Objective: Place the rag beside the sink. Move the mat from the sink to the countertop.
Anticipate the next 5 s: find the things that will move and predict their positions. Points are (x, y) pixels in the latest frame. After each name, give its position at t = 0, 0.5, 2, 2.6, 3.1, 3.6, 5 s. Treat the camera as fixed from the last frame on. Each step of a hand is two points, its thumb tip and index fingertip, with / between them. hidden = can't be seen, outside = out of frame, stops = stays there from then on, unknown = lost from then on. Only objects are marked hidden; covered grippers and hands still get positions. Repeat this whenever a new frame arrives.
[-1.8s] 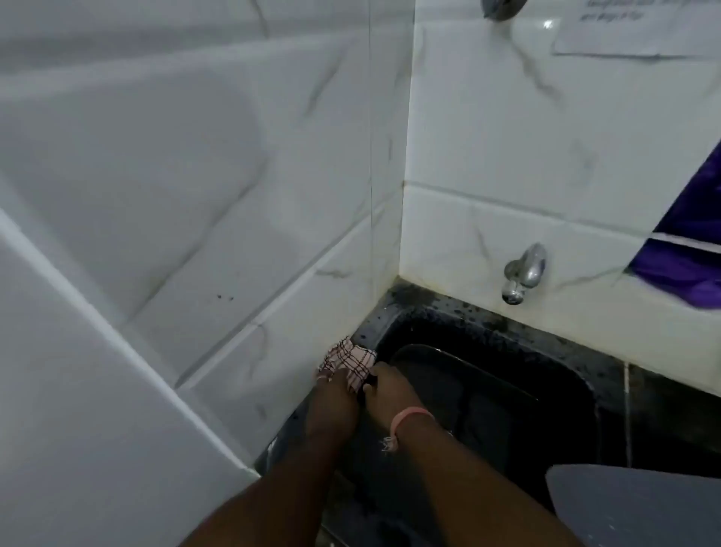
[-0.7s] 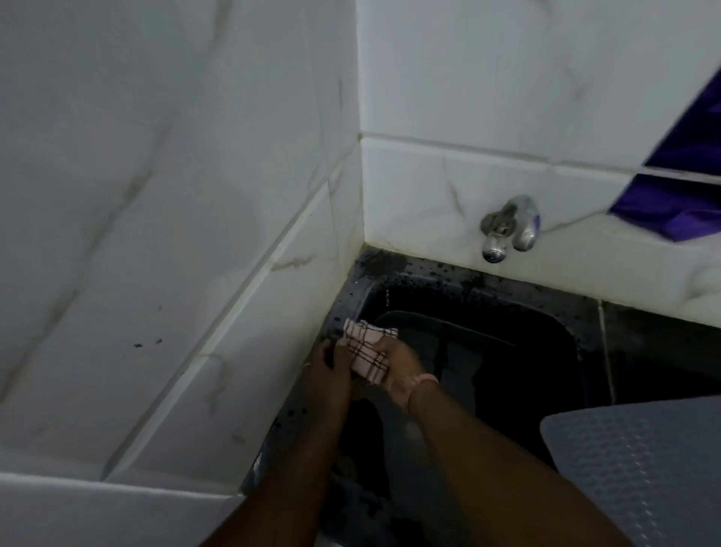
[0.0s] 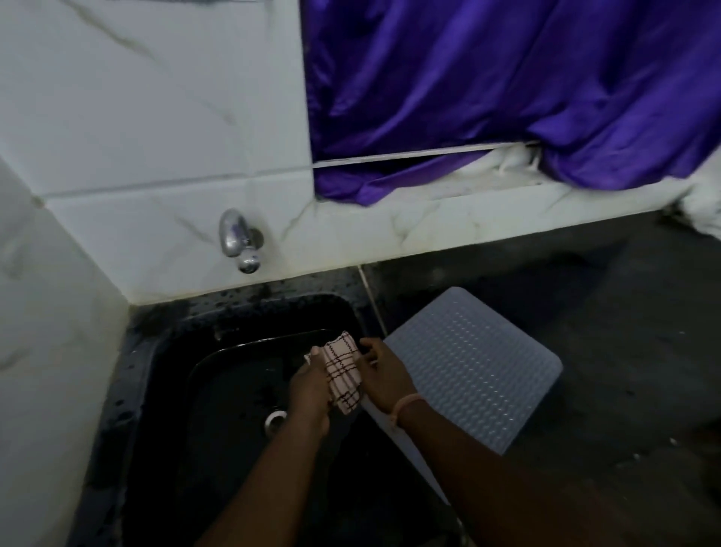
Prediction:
checkered rag: (341, 370) (512, 372) (620, 361) stops
gray textured silicone mat: (464, 378) (464, 378) (467, 380) (470, 379) (473, 377) (478, 374) (478, 374)
left hand: (320, 348)/(338, 358) (488, 360)/(494, 369) (377, 403)/(381, 410) (367, 378)/(367, 383) (378, 381)/(373, 376) (391, 371)/(384, 367) (401, 411)/(396, 399)
right hand: (356, 354)/(358, 341) (521, 365)/(516, 361) (500, 322)/(511, 328) (528, 333)/(528, 338) (538, 331)/(536, 333) (550, 334)/(548, 338) (560, 352)/(558, 345)

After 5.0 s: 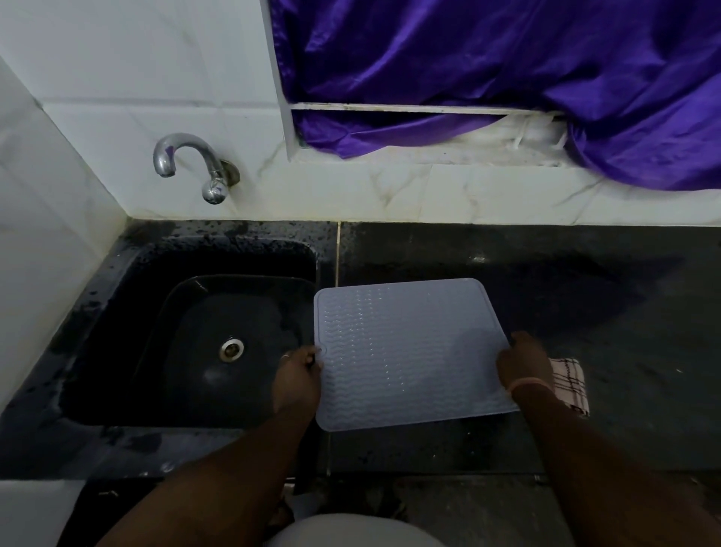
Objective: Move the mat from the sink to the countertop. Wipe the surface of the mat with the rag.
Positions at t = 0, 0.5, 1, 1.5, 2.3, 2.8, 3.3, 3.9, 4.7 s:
checkered rag: (568, 385) (547, 372) (526, 348) (495, 355) (306, 372) (380, 366) (435, 349) (353, 345) (393, 343)
left hand: (316, 363)/(317, 352) (315, 366)/(319, 355) (313, 367)/(320, 350) (315, 394)/(314, 375) (284, 417)/(287, 411) (306, 435)/(316, 407) (305, 428)/(310, 393) (284, 416)/(290, 393) (310, 409)/(312, 375)
right hand: (506, 352)/(510, 345) (531, 368)/(569, 362) (520, 347)/(533, 341) (486, 372)/(508, 353) (325, 359)/(323, 354) (389, 370)/(393, 362) (434, 353)/(447, 346) (361, 348)/(361, 334) (401, 355)/(416, 340)

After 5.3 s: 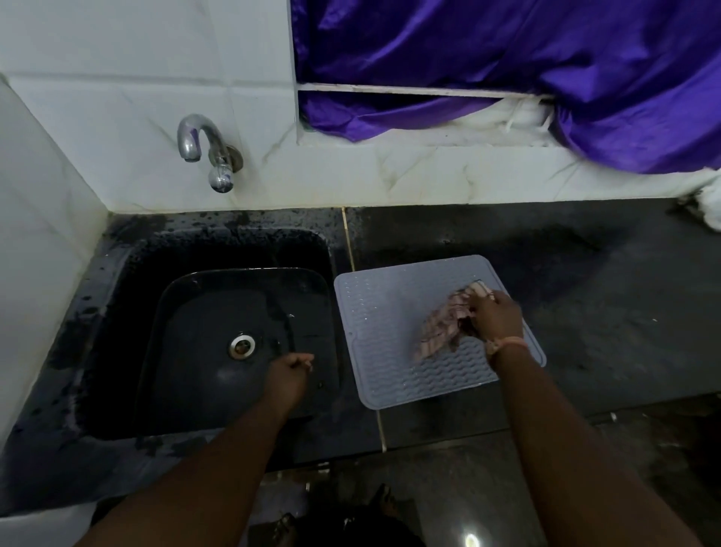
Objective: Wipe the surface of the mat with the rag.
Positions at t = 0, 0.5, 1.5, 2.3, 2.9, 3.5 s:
checkered rag: (451, 317) (457, 322) (408, 319) (334, 358) (341, 332) (328, 319)
left hand: (304, 368)/(313, 362) (353, 358)/(349, 330) (320, 342)/(346, 313) (328, 333)/(344, 312) (297, 351)/(314, 325) (326, 339)/(333, 327)
right hand: (468, 296)/(465, 302) (453, 334)/(467, 309) (411, 328)/(414, 322) (336, 353)/(327, 339) (341, 332)/(333, 324) (329, 312)/(326, 310)

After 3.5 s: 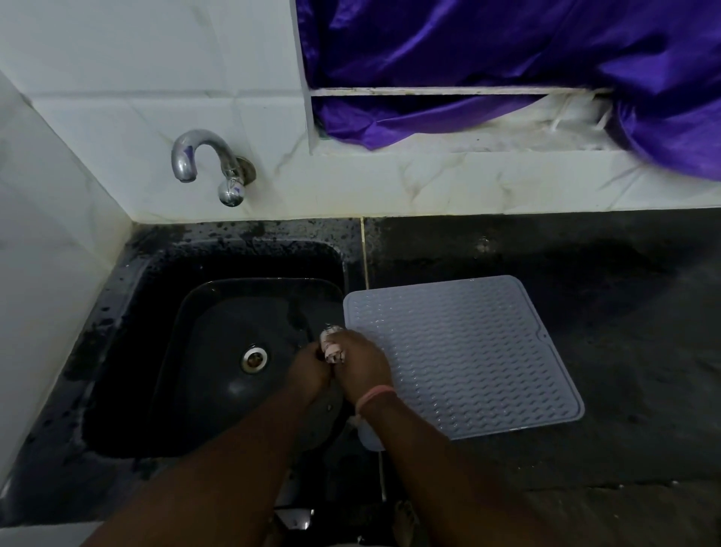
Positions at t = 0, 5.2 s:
checkered rag: (331, 346) (536, 339)
gray textured silicone mat: (456, 355) (436, 357)
left hand: (331, 366)/(339, 354) (351, 313)/(353, 315)
right hand: (332, 340)/(331, 336) (525, 318)/(531, 326)

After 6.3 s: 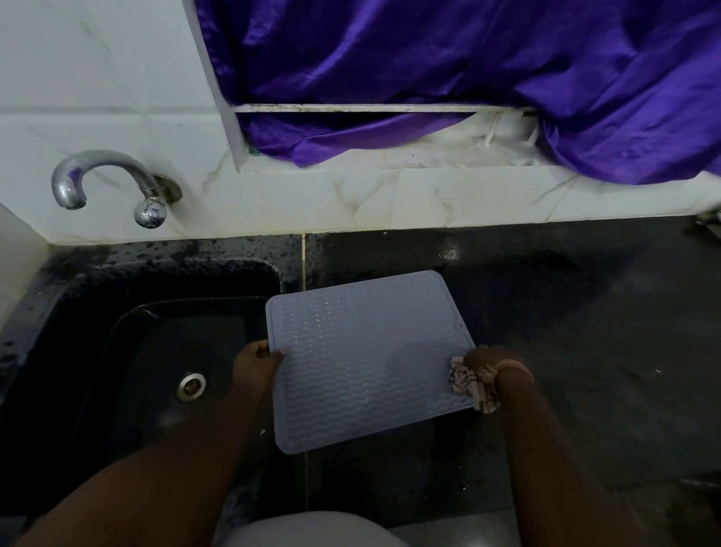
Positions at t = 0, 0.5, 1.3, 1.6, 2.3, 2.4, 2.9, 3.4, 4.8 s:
checkered rag: (472, 381) (494, 391) (426, 342) (271, 397) (272, 382) (313, 361) (316, 347) (423, 306) (432, 287)
left hand: (285, 352)/(277, 344) (285, 378)/(282, 373) (285, 415)/(274, 380) (269, 422)/(273, 418) (275, 413)/(281, 392) (279, 413)/(276, 369) (278, 415)/(282, 353) (291, 386)/(282, 327) (293, 384)/(267, 309)
right hand: (461, 361)/(473, 362) (474, 365)/(489, 384) (423, 357)/(435, 344) (274, 403)/(271, 381) (270, 389)/(267, 376) (309, 364)/(306, 360) (314, 354)/(318, 344) (422, 308)/(429, 305) (432, 288)/(436, 289)

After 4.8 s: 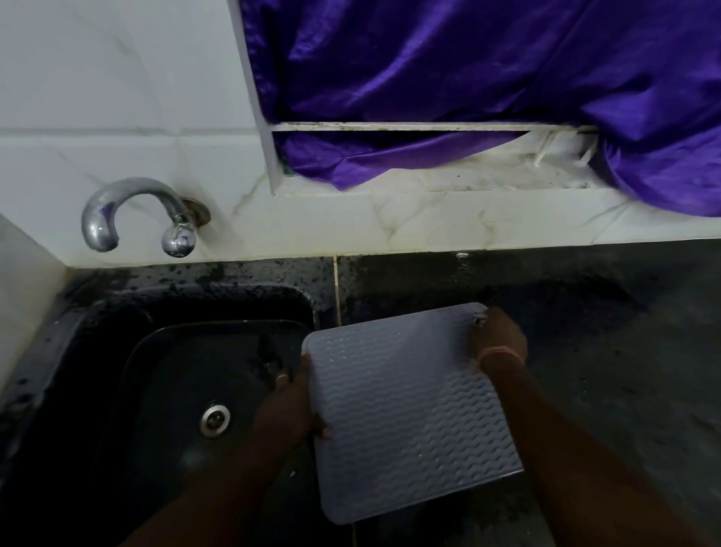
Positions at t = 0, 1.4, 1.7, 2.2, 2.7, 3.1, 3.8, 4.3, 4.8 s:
checkered rag: (480, 320) (466, 337) (321, 377) (446, 362) (513, 385) (338, 429) (285, 462) (323, 399) (362, 325)
left hand: (336, 433)/(304, 346) (328, 421)/(310, 366) (329, 425)/(310, 361) (334, 435)/(323, 389) (328, 451)/(323, 404) (335, 463)/(321, 403) (295, 472)/(308, 478) (275, 413)/(312, 427) (240, 371)/(304, 382)
right hand: (482, 323)/(484, 322) (468, 349)/(474, 338) (324, 383)/(323, 370) (426, 384)/(433, 374) (516, 394)/(514, 391) (330, 456)/(331, 425) (286, 459)/(281, 451) (309, 424)/(311, 413) (360, 339)/(361, 332)

